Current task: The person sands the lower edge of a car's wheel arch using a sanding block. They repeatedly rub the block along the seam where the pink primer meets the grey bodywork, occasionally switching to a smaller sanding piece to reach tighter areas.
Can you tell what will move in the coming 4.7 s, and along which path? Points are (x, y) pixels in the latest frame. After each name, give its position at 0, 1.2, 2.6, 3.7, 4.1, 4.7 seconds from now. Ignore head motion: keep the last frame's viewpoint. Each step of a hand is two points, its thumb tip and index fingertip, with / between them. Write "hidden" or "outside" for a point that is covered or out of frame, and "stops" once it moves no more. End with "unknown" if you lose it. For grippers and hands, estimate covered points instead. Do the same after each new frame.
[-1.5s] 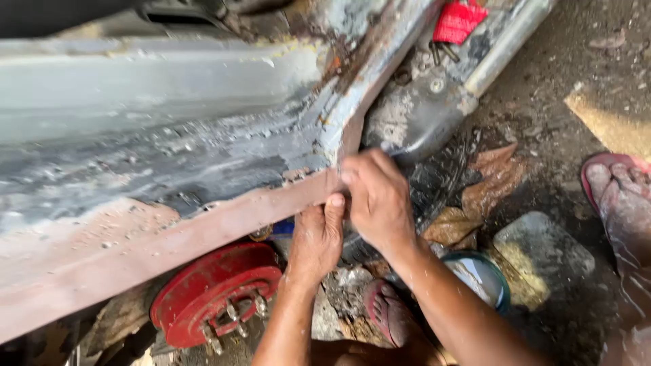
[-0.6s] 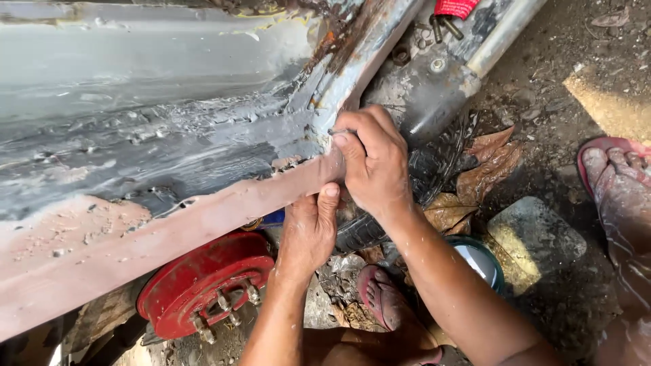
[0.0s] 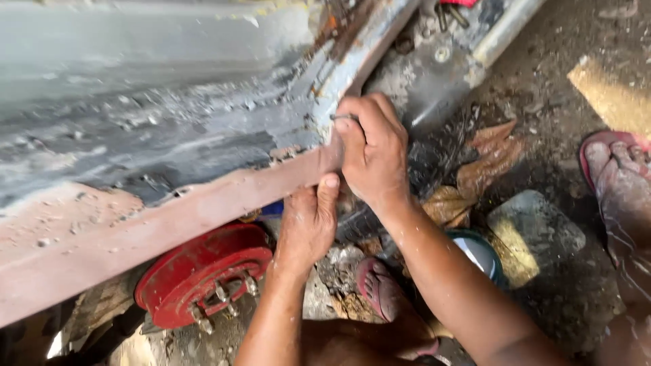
sanding block wrapped in grey sandpaper: (344, 118) (348, 141) (339, 126) (368, 181) (325, 219) (331, 241)
left hand: (331, 177)/(339, 189) (336, 181)/(342, 171) (326, 175)/(336, 183) (376, 221)/(368, 203) (328, 234)/(335, 232) (342, 258)/(329, 272)
right hand: (342, 116)/(336, 118) (346, 140)/(339, 141) (339, 125)/(335, 126) (370, 166)/(368, 163) (345, 177)/(344, 121) (344, 191)/(345, 142)

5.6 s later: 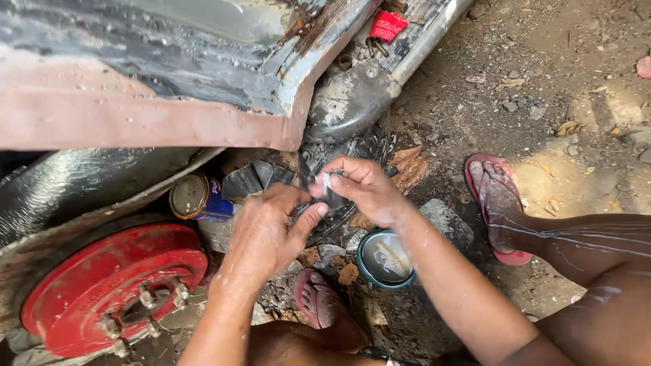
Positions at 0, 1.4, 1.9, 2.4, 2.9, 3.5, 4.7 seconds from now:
sanding block wrapped in grey sandpaper: (328, 185) hidden (310, 118) (308, 114) (308, 127) (296, 164) (294, 183)
left hand: (320, 203)/(307, 209) (280, 188)/(271, 183) (270, 178)/(262, 175) (285, 160)/(280, 165) (281, 161)/(278, 156) (285, 192)/(281, 182) (256, 199)/(264, 190)
right hand: (331, 176)/(319, 178) (372, 237)/(364, 242) (309, 121)/(301, 115) (310, 111)/(305, 110) (303, 135)/(302, 125) (310, 152)/(303, 135) (316, 161)/(306, 165)

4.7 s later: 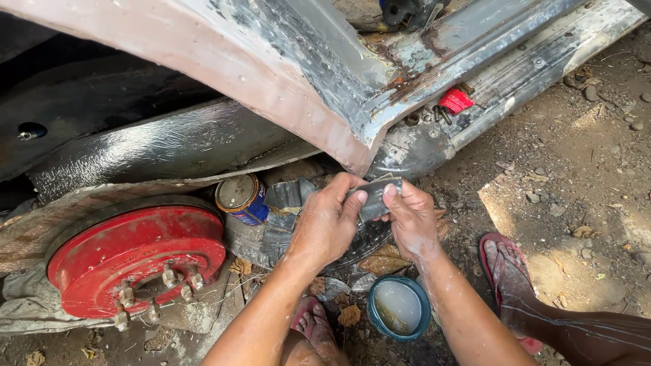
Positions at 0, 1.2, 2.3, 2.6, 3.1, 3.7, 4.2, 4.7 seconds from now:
sanding block wrapped in grey sandpaper: (376, 198) (315, 204) (331, 206) (330, 206) (329, 201) (328, 195) (347, 191) (329, 194)
worn dark grey sandpaper piece: hidden (277, 200) (274, 198) (260, 205) (261, 215) (293, 196) (312, 196) (303, 208)
left hand: (357, 197)/(366, 192) (263, 207)/(263, 202) (258, 196)/(257, 194) (243, 204)/(245, 201) (247, 211)/(248, 210) (276, 192)/(276, 188) (302, 188)/(301, 186) (293, 211)/(290, 210)
right hand: (389, 189)/(377, 190) (324, 214)/(333, 196) (335, 189)/(334, 201) (334, 201)/(332, 183) (298, 201)/(298, 185) (333, 188)/(333, 187) (352, 184)/(350, 185) (334, 189)/(330, 182)

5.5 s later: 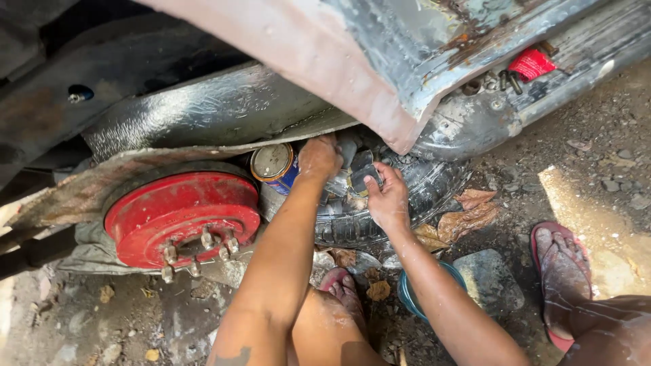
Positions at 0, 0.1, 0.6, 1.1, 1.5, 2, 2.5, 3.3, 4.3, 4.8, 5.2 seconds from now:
sanding block wrapped in grey sandpaper: (364, 179) (362, 177) (351, 183) hidden hidden hidden hidden hidden hidden hidden hidden
small grey sandpaper square: hidden hidden (320, 157) (337, 184) (371, 198) (366, 177) (357, 178) (341, 180) (345, 180) (357, 190) (368, 206)
left hand: (336, 153)/(336, 151) (329, 148)/(328, 148) (308, 155)/(308, 152) (324, 183)/(323, 180) (347, 198)/(349, 197) (352, 193)/(354, 189) (340, 192)/(330, 176) (329, 183)/(333, 175) (336, 180)/(339, 164) (347, 183)/(350, 183) (360, 188)/(363, 191)
right hand: (367, 179)/(370, 166) (367, 177)/(370, 162) (355, 180)/(359, 151) (342, 189)/(346, 179) (377, 190)/(373, 194) (381, 181)/(377, 166) (363, 197)/(367, 164) (397, 178)/(386, 189) (372, 181)/(362, 166) (362, 193)/(360, 185) (388, 178)/(369, 190)

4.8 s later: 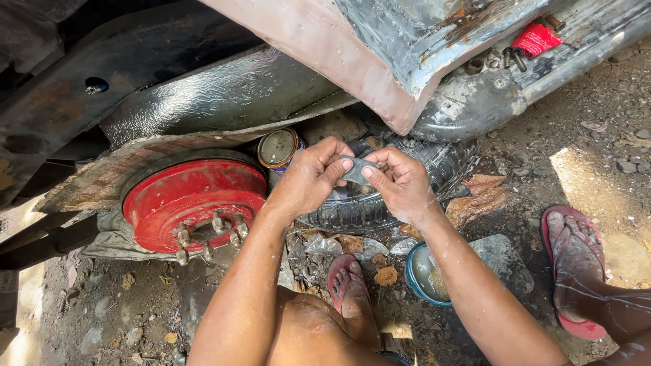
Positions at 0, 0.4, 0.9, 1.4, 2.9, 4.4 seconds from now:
small grey sandpaper square: (357, 170) (367, 185) (376, 174) (376, 178) (400, 173) hidden
left hand: (347, 163)/(350, 163) (358, 166)/(361, 168) (370, 182)/(373, 162) (362, 174)/(355, 180) (392, 166)/(384, 173) (397, 173)/(394, 172)
right hand: (362, 173)/(360, 166) (387, 157)/(370, 171) (376, 181)/(376, 153) (392, 192)/(378, 168) (414, 170)/(415, 170) (419, 271)/(426, 270)

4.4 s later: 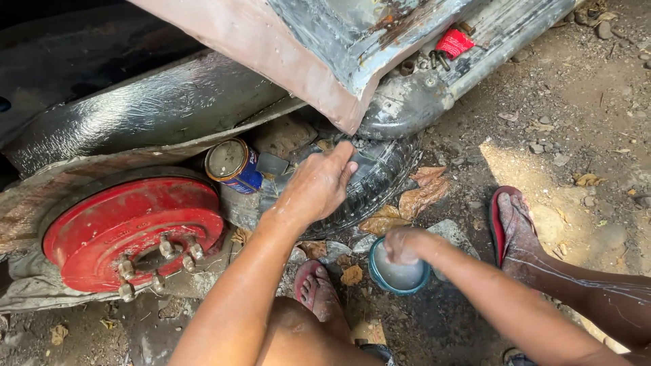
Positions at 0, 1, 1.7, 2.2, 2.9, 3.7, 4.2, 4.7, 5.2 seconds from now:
small grey sandpaper square: hidden (389, 111) (379, 107) (382, 104) (378, 96) (378, 94) (380, 98) (375, 116) (384, 99)
left hand: (351, 168)/(349, 168) (360, 145)/(350, 147) (357, 120)/(336, 123) (356, 127)/(342, 128) (351, 132)/(338, 127) (353, 131)/(342, 128) (353, 132)/(342, 129) (354, 130)/(345, 123) (355, 131)/(346, 125)
right hand: (389, 262)/(395, 260) (393, 109)/(386, 101) (373, 110)/(375, 104) (375, 105)/(374, 103) (374, 94)/(373, 95) (372, 103)/(381, 99) (371, 116)/(375, 102) (365, 134)/(370, 118) (373, 120)/(378, 100)

